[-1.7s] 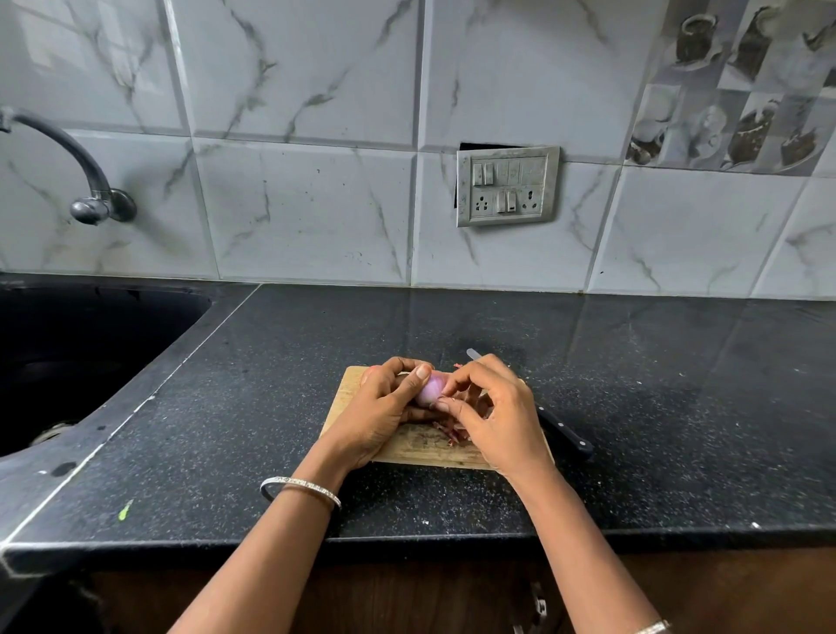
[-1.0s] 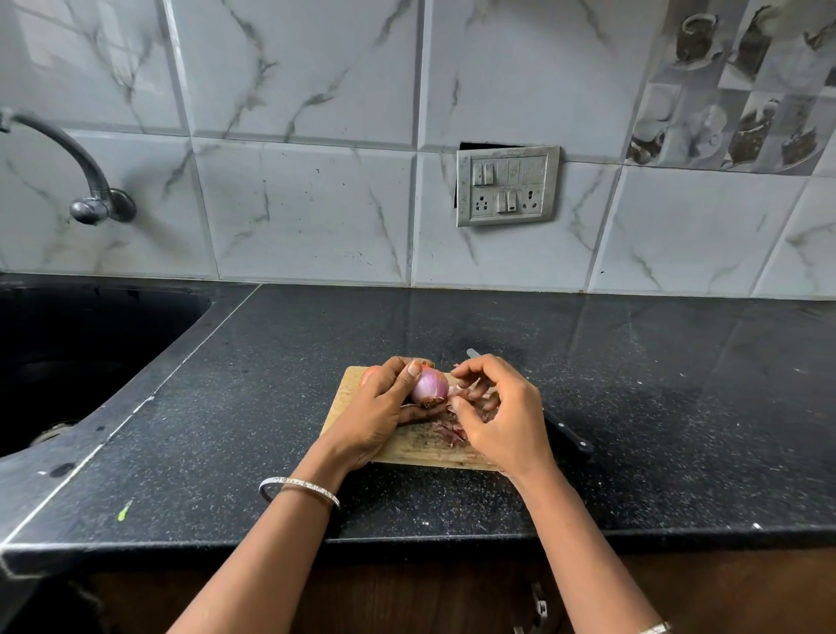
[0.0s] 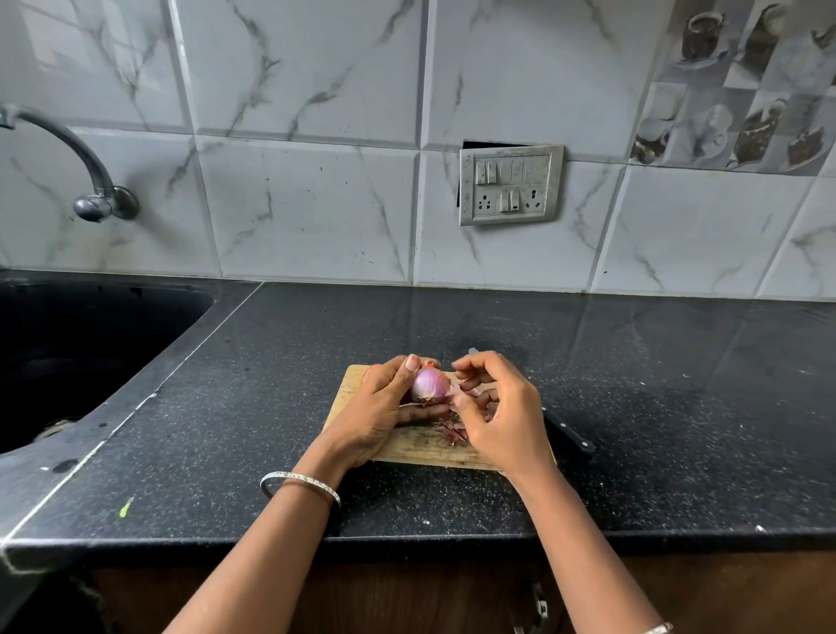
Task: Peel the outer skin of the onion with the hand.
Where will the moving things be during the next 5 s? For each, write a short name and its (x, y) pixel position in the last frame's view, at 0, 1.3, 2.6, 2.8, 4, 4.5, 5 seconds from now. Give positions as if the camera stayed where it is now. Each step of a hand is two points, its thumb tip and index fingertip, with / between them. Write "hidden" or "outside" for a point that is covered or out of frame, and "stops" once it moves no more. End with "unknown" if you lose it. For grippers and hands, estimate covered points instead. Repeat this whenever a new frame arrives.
left hand: (417, 357)/(440, 372) (437, 374)/(451, 363) (426, 363)/(450, 369) (433, 372)/(456, 375) (436, 368)/(436, 389) (437, 370)/(438, 381) (434, 371)/(434, 348)
right hand: (455, 391)/(456, 371) (443, 390)/(450, 390) (444, 389)/(446, 378) (442, 391)/(447, 391) (428, 408)/(448, 396) (433, 406)/(450, 395) (449, 389)/(464, 392)

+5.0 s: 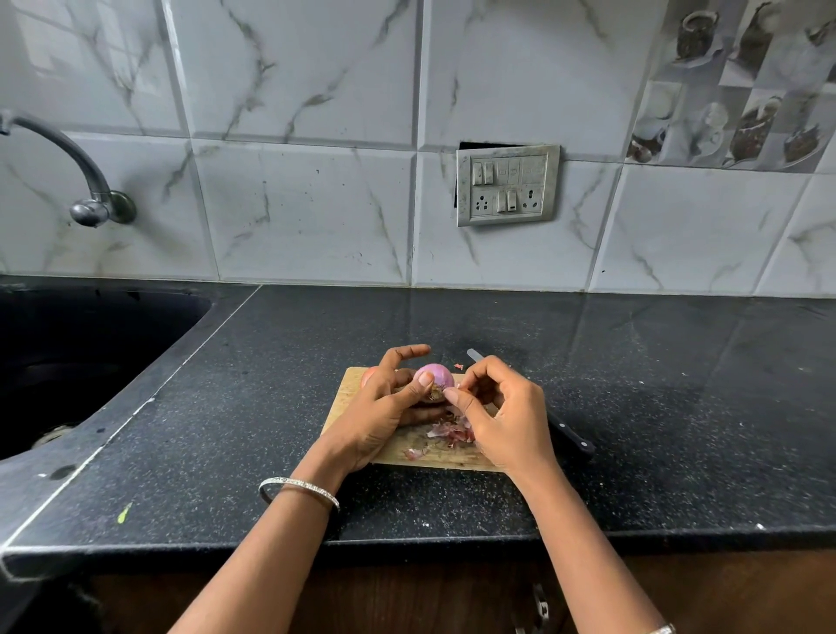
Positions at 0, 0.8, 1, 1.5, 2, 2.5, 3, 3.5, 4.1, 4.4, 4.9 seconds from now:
small purple onion: (434, 382) (435, 385) (436, 387) (436, 387) (436, 388) (428, 378) (432, 383) (438, 393) (431, 387) (413, 367) (411, 374)
pile of onion peels: (453, 430) (453, 430) (453, 430) (453, 430) (453, 430) (453, 430) (453, 430) (453, 430) (453, 430) (453, 430) (467, 404)
left hand: (432, 373)/(432, 349) (438, 384)/(448, 366) (440, 389)/(452, 369) (443, 390)/(454, 370) (442, 386)/(454, 370) (430, 372)/(437, 364) (431, 369)/(445, 359) (437, 381)/(457, 369) (433, 371)/(450, 367) (413, 348)/(421, 349) (417, 362)/(419, 351)
right hand: (448, 391)/(463, 393) (435, 401)/(451, 374) (441, 399)/(455, 381) (444, 399)/(455, 386) (443, 398)/(455, 396) (434, 420)/(446, 415) (428, 407)/(445, 380) (443, 388)/(446, 389) (479, 372)/(467, 375) (453, 377)/(444, 379) (410, 433)/(418, 405)

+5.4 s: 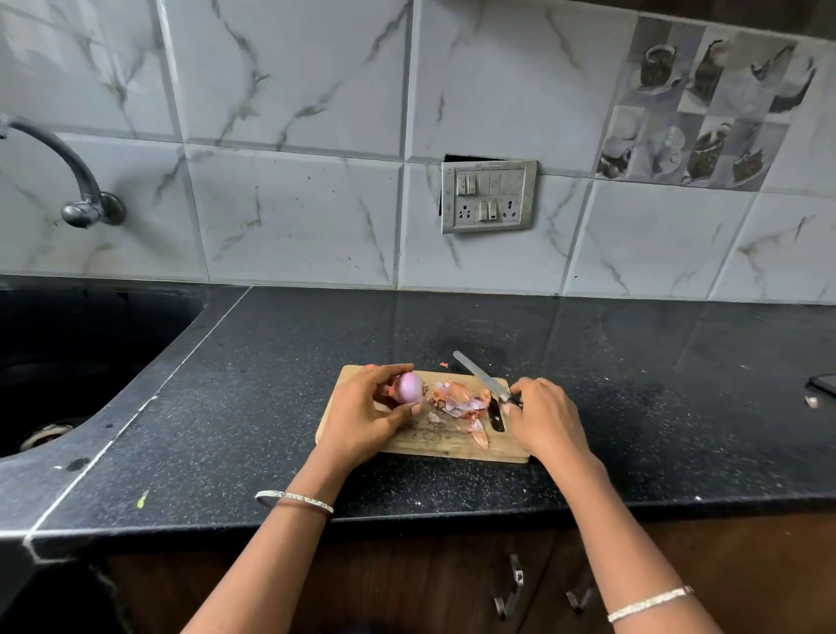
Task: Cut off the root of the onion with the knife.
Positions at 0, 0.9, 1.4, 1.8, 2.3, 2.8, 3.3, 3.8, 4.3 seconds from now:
black-handled knife: (507, 397) (436, 410) (423, 393) (423, 394) (427, 395) (428, 393) (430, 393) (463, 370) (456, 373)
left hand: (421, 407)/(413, 367) (419, 401)/(409, 381) (416, 402)/(406, 386) (421, 398)/(411, 382) (423, 400)/(411, 384) (421, 394)/(411, 384) (420, 401)/(409, 385) (418, 400)/(410, 369) (424, 407)/(415, 381)
right hand: (508, 401)/(516, 390) (443, 415)/(440, 379) (438, 419)/(434, 370) (445, 443)/(445, 372) (451, 444)/(445, 375) (442, 437)/(440, 371) (446, 431)/(439, 376) (431, 376)/(449, 393) (432, 390)/(435, 388)

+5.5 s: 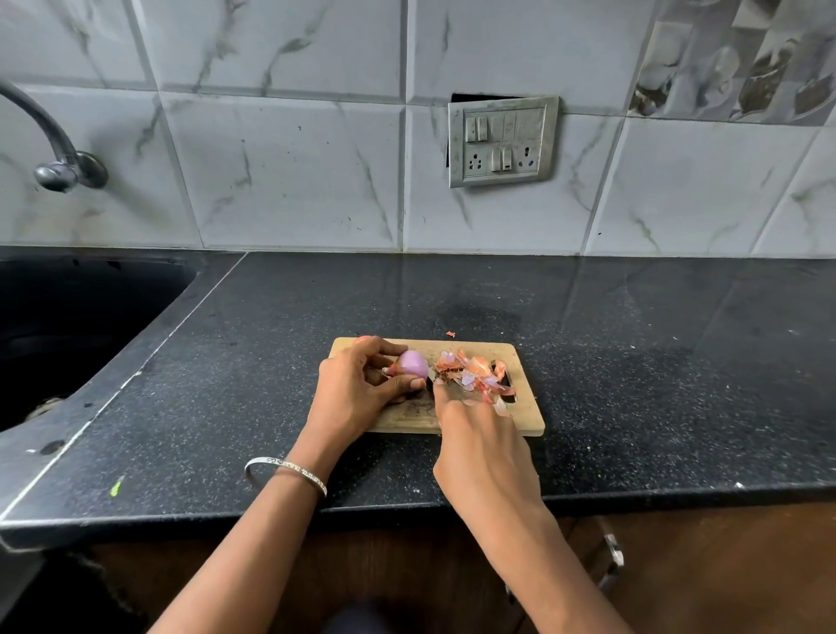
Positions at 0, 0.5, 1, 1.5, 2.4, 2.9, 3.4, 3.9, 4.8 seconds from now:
black-handled knife: (438, 384) (475, 405) (455, 341) (453, 353) (459, 353) (461, 351) (456, 364) (448, 388) (435, 383)
left hand: (423, 384)/(408, 357) (420, 378)/(407, 350) (423, 395)/(423, 351) (415, 393)/(417, 363) (410, 400)/(421, 365) (414, 397)/(408, 358) (427, 392)/(404, 353) (428, 395)/(421, 359) (428, 400)/(419, 361)
right hand: (451, 427)/(439, 361) (489, 410)/(469, 368) (431, 329)/(445, 358) (422, 367)/(434, 350) (425, 378)/(437, 348) (447, 348)/(442, 355) (458, 369)/(449, 349) (457, 390)/(445, 367) (453, 398)/(437, 362)

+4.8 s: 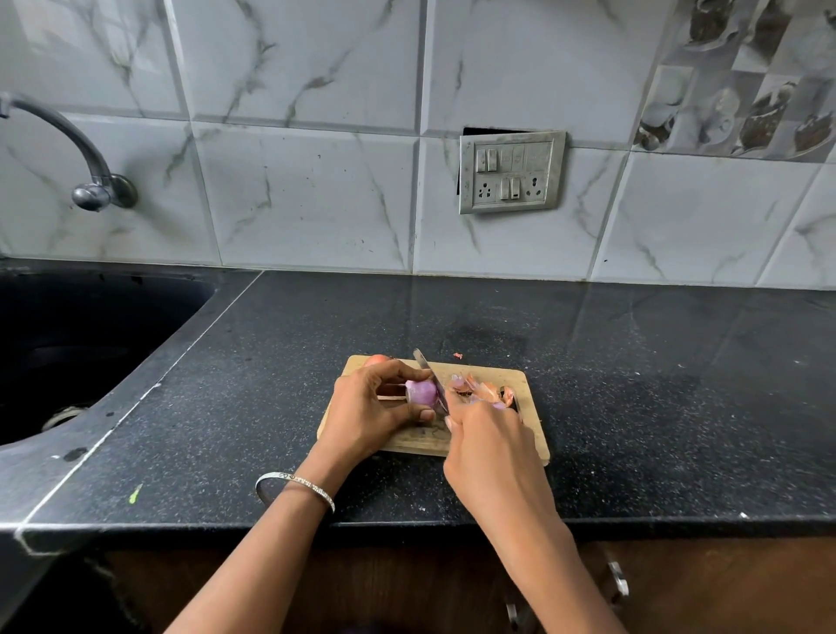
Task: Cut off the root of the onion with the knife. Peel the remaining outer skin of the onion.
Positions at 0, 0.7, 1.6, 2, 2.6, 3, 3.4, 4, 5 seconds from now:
black-handled knife: (443, 403) (439, 395) (445, 423) (458, 441) (527, 393) (500, 386) (515, 412) stops
left hand: (435, 420)/(427, 381) (441, 421)/(431, 380) (438, 419)/(429, 382) (437, 415)/(429, 380) (431, 411)/(420, 371) (425, 408)/(412, 370) (420, 393)/(401, 365) (401, 377)/(402, 374) (406, 387)/(405, 388)
right hand: (460, 418)/(445, 382) (454, 415)/(440, 384) (457, 440)/(447, 402) (474, 455)/(463, 430) (520, 389)/(520, 372) (500, 376)/(498, 366) (425, 404)/(412, 349) (420, 409)/(422, 366) (435, 409)/(421, 366)

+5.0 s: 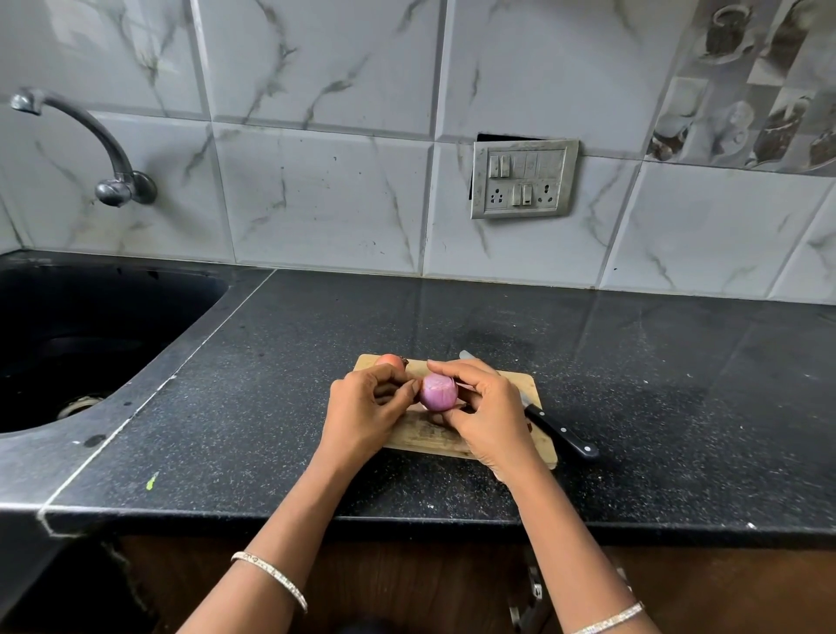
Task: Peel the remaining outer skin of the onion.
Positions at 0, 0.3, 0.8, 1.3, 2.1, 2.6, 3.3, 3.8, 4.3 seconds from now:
small purple onion: (439, 392) (440, 393) (436, 391) (436, 393) (438, 388) (441, 386) (445, 383) (455, 382) (448, 378)
left hand: (417, 387)/(416, 387) (420, 388)/(415, 390) (410, 382)/(410, 385) (415, 385)/(412, 387) (415, 383)/(407, 387) (411, 381)/(408, 380) (416, 377)/(414, 379) (398, 375)/(401, 371) (420, 383)/(406, 388)
right hand: (444, 410)/(432, 366) (440, 411)/(433, 367) (434, 413)/(428, 364) (441, 408)/(431, 367) (417, 412)/(434, 358) (425, 401)/(439, 368) (435, 395)/(445, 362) (462, 380)/(446, 368) (441, 386)/(448, 358)

